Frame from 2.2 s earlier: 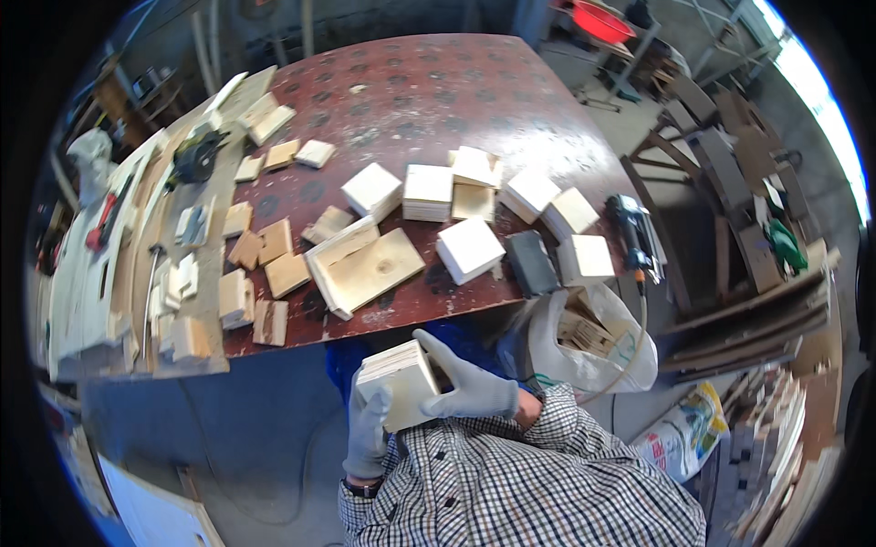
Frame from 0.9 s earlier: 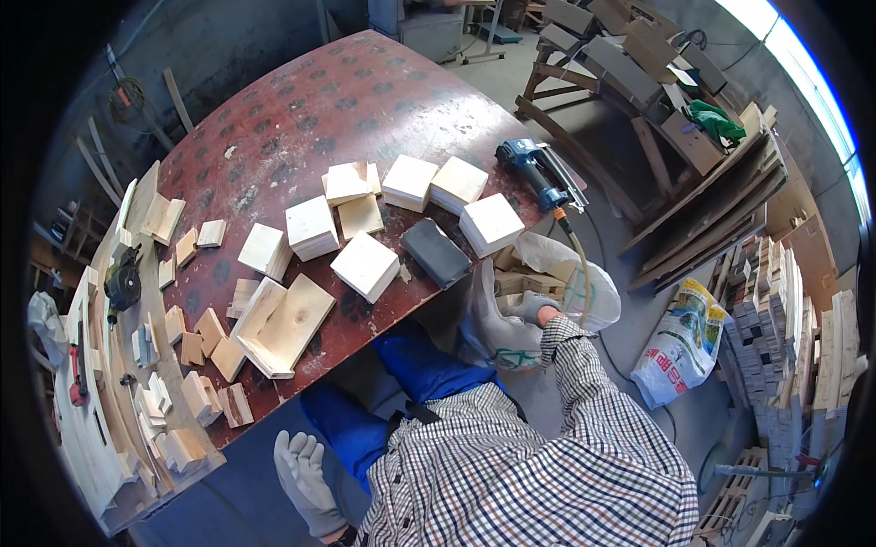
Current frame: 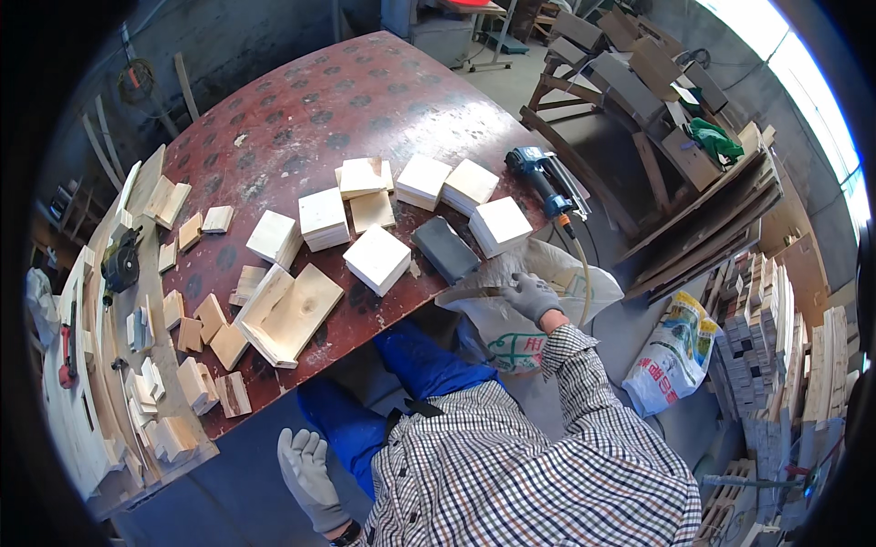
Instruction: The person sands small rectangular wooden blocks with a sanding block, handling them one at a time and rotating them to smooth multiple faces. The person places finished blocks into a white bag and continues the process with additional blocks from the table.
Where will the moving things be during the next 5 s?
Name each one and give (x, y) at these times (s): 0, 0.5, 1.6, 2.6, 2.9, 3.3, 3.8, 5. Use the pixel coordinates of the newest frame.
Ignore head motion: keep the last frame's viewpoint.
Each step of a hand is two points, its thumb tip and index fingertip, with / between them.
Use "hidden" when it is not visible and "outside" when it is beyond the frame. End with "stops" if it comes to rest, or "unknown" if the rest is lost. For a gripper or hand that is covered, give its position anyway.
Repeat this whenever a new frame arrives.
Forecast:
pale layered wooden block: (500, 226) (500, 226) (492, 220) (343, 420) (276, 455) (273, 476) (273, 466) (271, 475)
white woven sack: (527, 306) (533, 297) (547, 291) stops
left hand: (285, 450)/(285, 429) (284, 460)/(284, 437) (299, 436)/(292, 415) (329, 460)/(306, 407) (275, 494)/(253, 447) (263, 501)/(263, 448) (261, 484)/(281, 424) (264, 475)/(278, 429)
right hand: (496, 294)/(511, 281) (479, 317)/(481, 318) (479, 234)/(512, 197) (368, 432)/(334, 367) (419, 262)/(443, 223) (425, 268)/(441, 228) stops

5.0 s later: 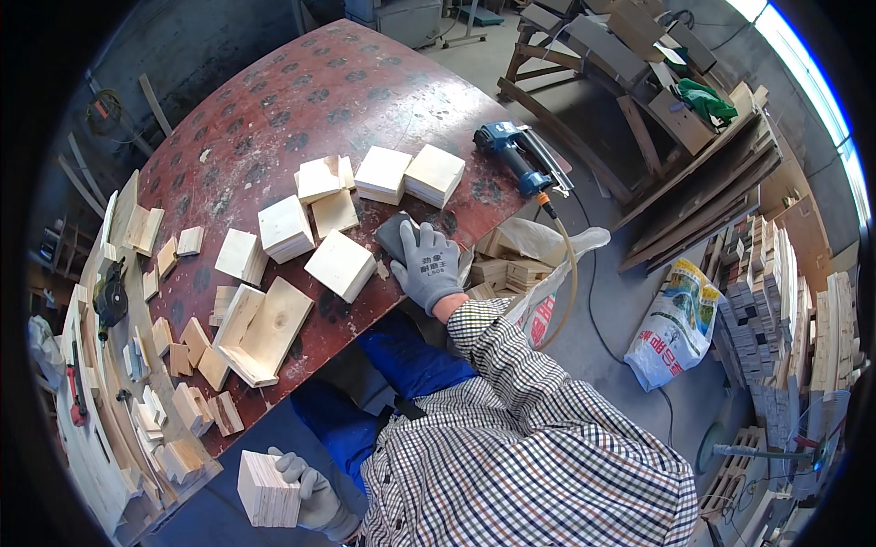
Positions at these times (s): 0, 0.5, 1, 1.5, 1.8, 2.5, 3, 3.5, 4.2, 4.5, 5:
pale layered wooden block: (268, 488) (270, 491) (270, 491) (270, 496) (269, 497) (268, 502) (265, 494) (270, 418) (265, 421) (281, 428) (280, 438)
dark gray sanding block: (401, 238) (400, 238) (401, 238) (401, 239) (400, 239) (397, 240) (413, 240) (184, 459) (242, 455) (225, 434) (240, 419)
left hand: (260, 490)/(269, 445) (261, 491)/(268, 447) (261, 491)/(269, 448) (262, 491)/(268, 449) (262, 492)/(268, 451) (262, 504)/(255, 458) (253, 513)/(246, 459) (238, 465)/(247, 398) (244, 444)/(258, 390) (251, 459)/(259, 407) (250, 463)/(256, 413)

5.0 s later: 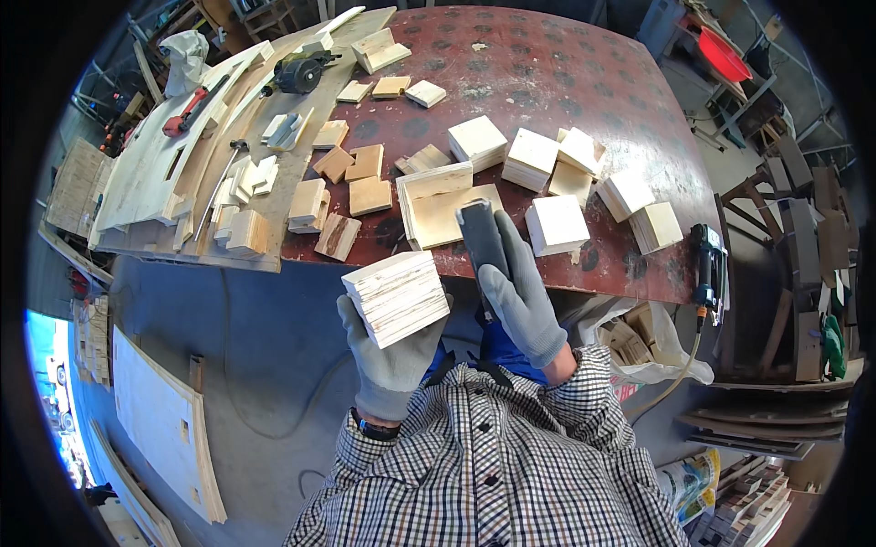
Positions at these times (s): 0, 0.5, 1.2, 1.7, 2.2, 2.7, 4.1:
pale layered wooden block: (396, 297) (357, 283) (406, 283) (385, 287) (396, 284) (385, 290) (369, 289)
dark gray sanding block: (485, 250) (464, 288) (473, 288) (431, 278) (481, 238) (489, 230) (458, 291)
left hand: (341, 291)/(397, 260) (310, 293)/(355, 252) (352, 305)/(349, 266) (376, 304)/(382, 275) (348, 293)/(396, 265) (333, 301)/(385, 264) (314, 311)/(365, 269)
right hand: (485, 270)/(496, 220) (472, 306)/(467, 250) (492, 289)/(475, 252) (430, 320)/(431, 273) (472, 282)/(490, 224) (467, 277)/(498, 205) (443, 346)/(469, 276)

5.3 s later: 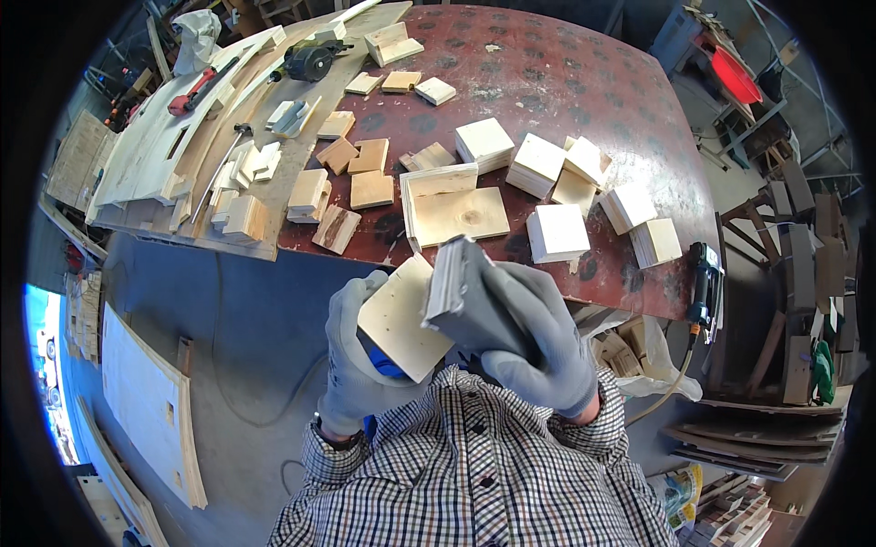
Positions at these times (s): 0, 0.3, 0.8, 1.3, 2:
pale layered wooden block: (404, 317) (428, 340) (406, 370) (376, 365) (410, 311)
dark gray sanding block: (476, 304) (483, 247) (486, 271) (475, 297) (471, 291)
left hand: (428, 363)/(353, 280) (435, 383)/(379, 297) (411, 422)/(358, 303) (317, 418)/(346, 276) (425, 351)/(359, 259)
right hand: (487, 359)/(493, 267) (481, 287)/(499, 226) (492, 283)/(489, 237) (506, 315)/(470, 269) (479, 342)/(483, 257)

